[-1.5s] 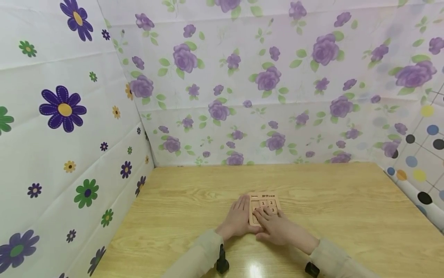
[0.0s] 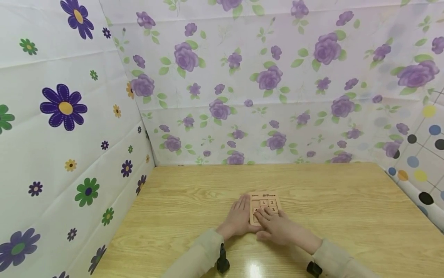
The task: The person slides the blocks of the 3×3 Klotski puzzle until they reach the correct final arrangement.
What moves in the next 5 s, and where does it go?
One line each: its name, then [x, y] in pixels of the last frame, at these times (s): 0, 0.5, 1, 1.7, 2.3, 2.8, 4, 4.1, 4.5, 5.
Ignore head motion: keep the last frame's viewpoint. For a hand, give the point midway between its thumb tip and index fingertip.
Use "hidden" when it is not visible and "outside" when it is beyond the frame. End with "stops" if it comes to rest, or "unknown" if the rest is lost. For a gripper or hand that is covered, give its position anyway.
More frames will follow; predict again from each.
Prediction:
right hand: [252, 221] [256, 213] [258, 211] unknown

